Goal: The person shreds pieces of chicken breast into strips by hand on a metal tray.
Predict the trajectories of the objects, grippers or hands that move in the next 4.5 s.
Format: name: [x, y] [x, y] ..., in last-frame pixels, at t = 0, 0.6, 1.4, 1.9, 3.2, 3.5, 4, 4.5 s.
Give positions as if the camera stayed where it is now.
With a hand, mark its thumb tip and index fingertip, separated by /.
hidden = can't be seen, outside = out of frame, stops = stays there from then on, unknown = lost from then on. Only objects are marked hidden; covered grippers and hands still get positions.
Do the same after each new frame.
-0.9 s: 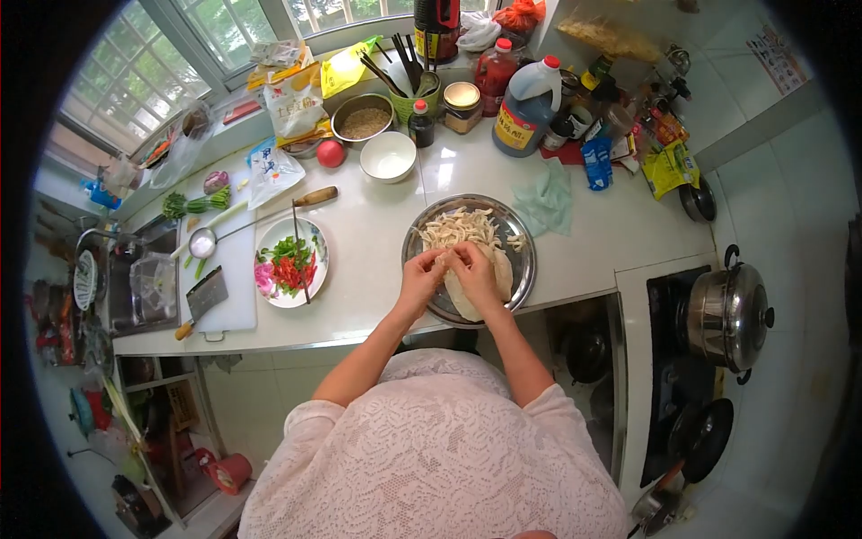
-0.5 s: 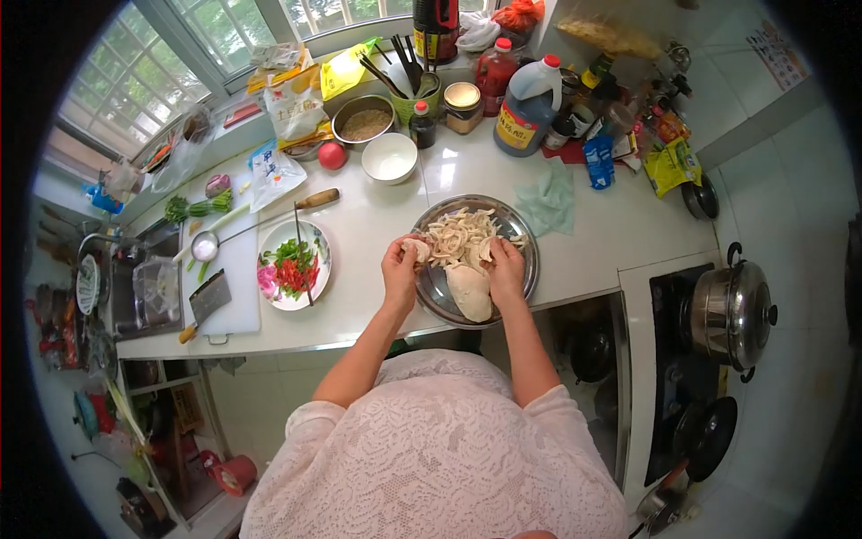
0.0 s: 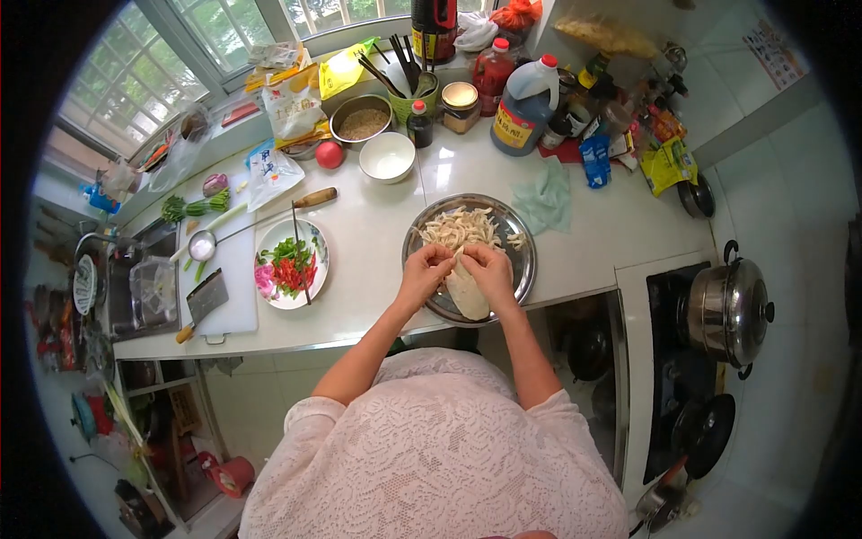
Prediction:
small piece of cooked chicken breast: [457, 253] [458, 267] [463, 255] [456, 256] [489, 258] [495, 254] [491, 251] [497, 224]
left hand: [452, 259]/[452, 258] [444, 259]/[446, 260] [463, 260]/[463, 260] [452, 255]/[453, 256] [476, 250]/[478, 251] [472, 251]/[471, 249] [487, 249]/[487, 249] [432, 229]/[436, 225]
right hand: [462, 257]/[462, 253] [475, 251]/[475, 253] [470, 254]/[471, 252] [464, 254]/[465, 256] [498, 246]/[496, 248] [517, 237]/[516, 237] [492, 247]/[493, 248] [500, 223]/[497, 216]

